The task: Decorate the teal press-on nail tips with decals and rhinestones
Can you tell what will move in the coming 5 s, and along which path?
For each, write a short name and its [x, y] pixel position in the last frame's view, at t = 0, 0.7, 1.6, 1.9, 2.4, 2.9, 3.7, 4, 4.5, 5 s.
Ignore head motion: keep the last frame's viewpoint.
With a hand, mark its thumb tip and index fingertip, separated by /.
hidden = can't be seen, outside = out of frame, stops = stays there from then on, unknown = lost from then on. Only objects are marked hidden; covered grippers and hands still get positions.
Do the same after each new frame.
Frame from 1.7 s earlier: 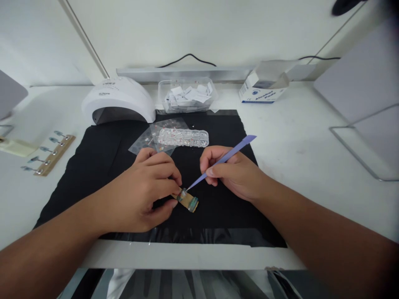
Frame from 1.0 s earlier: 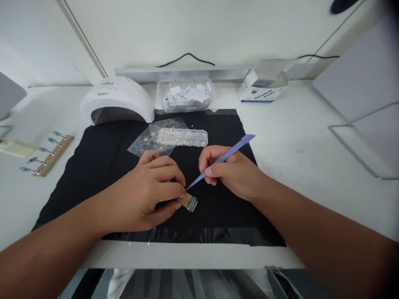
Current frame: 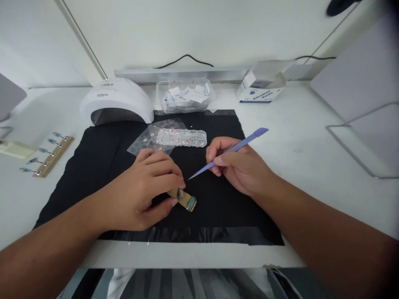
purple tweezers: [229, 152] [228, 152] [222, 153] [223, 151] [221, 153] [221, 152] [225, 151] [224, 151] [253, 143] [251, 146]
wooden strip with teal nail tips: [181, 196] [185, 200] [171, 191] stops
clear nail decal sheet: [148, 142] [148, 142] [155, 145] [156, 144] [156, 145] [157, 145] [144, 132] [148, 130] [174, 133] [183, 150]
left hand: [174, 195]/[185, 192] [180, 198]/[189, 196] [154, 153]/[143, 130] [150, 151]/[144, 129] [148, 148]/[155, 132] [155, 146]/[165, 140] [125, 118]/[133, 113] [137, 125]/[142, 117] [151, 160]/[171, 142] [152, 163]/[168, 157]
right hand: [213, 161]/[213, 160] [212, 161]/[211, 161] [206, 157]/[207, 160] [207, 155]/[209, 157] [204, 156]/[206, 158] [205, 155]/[206, 159] [208, 155]/[209, 157] [208, 155]/[209, 157] [249, 138]/[249, 144] [239, 146]/[241, 148]

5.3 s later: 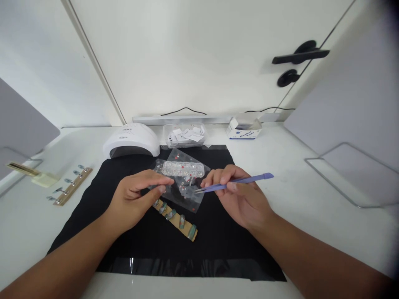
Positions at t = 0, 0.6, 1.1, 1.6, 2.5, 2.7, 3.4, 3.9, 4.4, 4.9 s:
purple tweezers: [233, 184] [239, 184] [239, 187] [236, 192] [243, 211] [241, 213] [240, 215] [242, 215] [241, 215] [239, 214]
clear nail decal sheet: [185, 179] [190, 183] [191, 184] [182, 180] [185, 172] [186, 171] [185, 172] stops
left hand: [165, 188]/[173, 183] [174, 206]/[188, 196] [177, 215]/[187, 210] [173, 209]/[181, 194] [174, 210]/[184, 194] [174, 208]/[185, 195] [177, 207]/[189, 194] [177, 207]/[191, 197] [177, 204]/[189, 201] [179, 206]/[192, 203]
right hand: [225, 182]/[227, 185] [229, 181]/[228, 183] [227, 185]/[228, 188] [227, 192]/[222, 193] [220, 209]/[215, 212] [217, 210]/[213, 214] [218, 214]/[212, 217] [216, 215]/[211, 217] stops

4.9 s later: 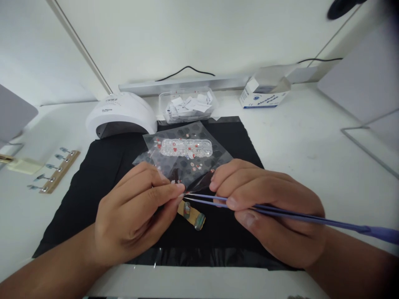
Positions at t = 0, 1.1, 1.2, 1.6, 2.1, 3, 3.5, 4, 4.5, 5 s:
purple tweezers: [282, 215] [283, 216] [283, 216] [283, 217] [281, 210] [246, 175] [237, 180] [233, 187] stops
wooden strip with teal nail tips: [183, 209] [183, 209] [183, 209] [183, 209] [183, 209] [183, 209] [188, 220] [184, 222] stops
clear nail decal sheet: [186, 154] [186, 155] [186, 155] [186, 154] [182, 151] [158, 149] [155, 156] stops
left hand: [180, 196]/[198, 193] [178, 194]/[193, 190] [178, 193]/[192, 190] [178, 194]/[192, 189] [179, 193]/[194, 184] [153, 162]/[153, 135] [176, 211]/[202, 201] [170, 206]/[201, 204] [171, 213]/[201, 203] [170, 214]/[197, 203]
right hand: [235, 209]/[227, 220] [236, 210]/[226, 220] [236, 211]/[226, 220] [236, 209]/[227, 219] [236, 206]/[227, 214] [226, 187]/[224, 186] [221, 193]/[220, 192] [217, 202]/[215, 204] stops

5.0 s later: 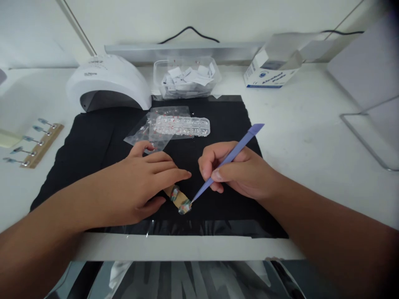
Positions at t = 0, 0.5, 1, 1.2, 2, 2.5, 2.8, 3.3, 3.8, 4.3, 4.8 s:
purple tweezers: [227, 162] [231, 155] [233, 157] [231, 158] [227, 159] [231, 158] [236, 158] [238, 157] [226, 158] stops
wooden strip with teal nail tips: [175, 195] [174, 197] [171, 196] [173, 194] [170, 188] [171, 189] [177, 195] [182, 199] [181, 197] [188, 203] [189, 201]
left hand: [163, 189]/[190, 179] [163, 189]/[187, 180] [161, 186]/[187, 178] [161, 182]/[187, 177] [154, 184]/[180, 170] [159, 189]/[180, 173] [171, 195]/[193, 180] [176, 188]/[198, 182] [171, 193]/[197, 183] [169, 202]/[185, 209] [175, 204]/[186, 214]
right hand: [211, 177]/[209, 178] [219, 165]/[218, 164] [221, 164]/[220, 163] [217, 173]/[216, 171] [214, 171]/[212, 170] [218, 169]/[216, 167] [225, 166]/[224, 165] [225, 165]/[225, 165] [212, 173]/[209, 172] stops

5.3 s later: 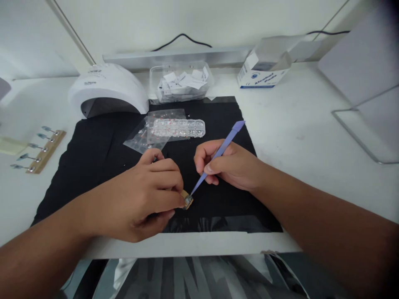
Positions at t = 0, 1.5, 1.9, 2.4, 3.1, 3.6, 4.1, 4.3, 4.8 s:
purple tweezers: [217, 157] [220, 154] [223, 150] [223, 150] [225, 149] stops
left hand: [172, 205]/[183, 211] [185, 206]/[192, 209] [186, 206]/[188, 206] [185, 208]/[185, 207] [186, 208]/[185, 204] [187, 207]/[185, 206] [186, 207]/[190, 212] [187, 207]/[193, 211] [188, 209]/[186, 210]
right hand: [204, 170]/[201, 171] [208, 166]/[206, 167] [211, 162]/[209, 161] [212, 161]/[208, 160] [215, 159]/[211, 158] stops

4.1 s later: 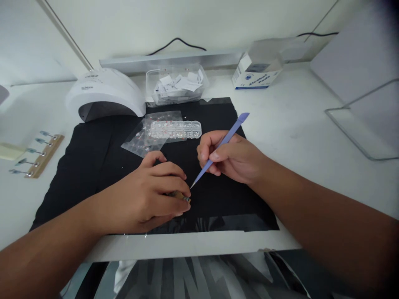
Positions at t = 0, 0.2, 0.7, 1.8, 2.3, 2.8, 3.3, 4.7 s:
purple tweezers: [219, 149] [220, 149] [220, 149] [218, 149] [224, 140] [246, 129] [236, 126] [226, 125]
wooden strip with teal nail tips: [182, 197] [182, 197] [185, 202] [185, 203] [177, 200] [171, 174] [176, 180] [162, 179]
left hand: [183, 208]/[187, 213] [184, 208]/[190, 212] [185, 210]/[183, 211] [183, 210]/[183, 211] [177, 216]/[174, 206] [162, 180]/[172, 170] [165, 184]/[178, 169] [11, 140]/[14, 143]
right hand: [210, 159]/[207, 158] [210, 158]/[208, 157] [210, 158]/[208, 158] [209, 158]/[206, 158] [215, 144]/[213, 146] [210, 131]/[211, 126] [210, 123]/[207, 122] [215, 120]/[207, 113]

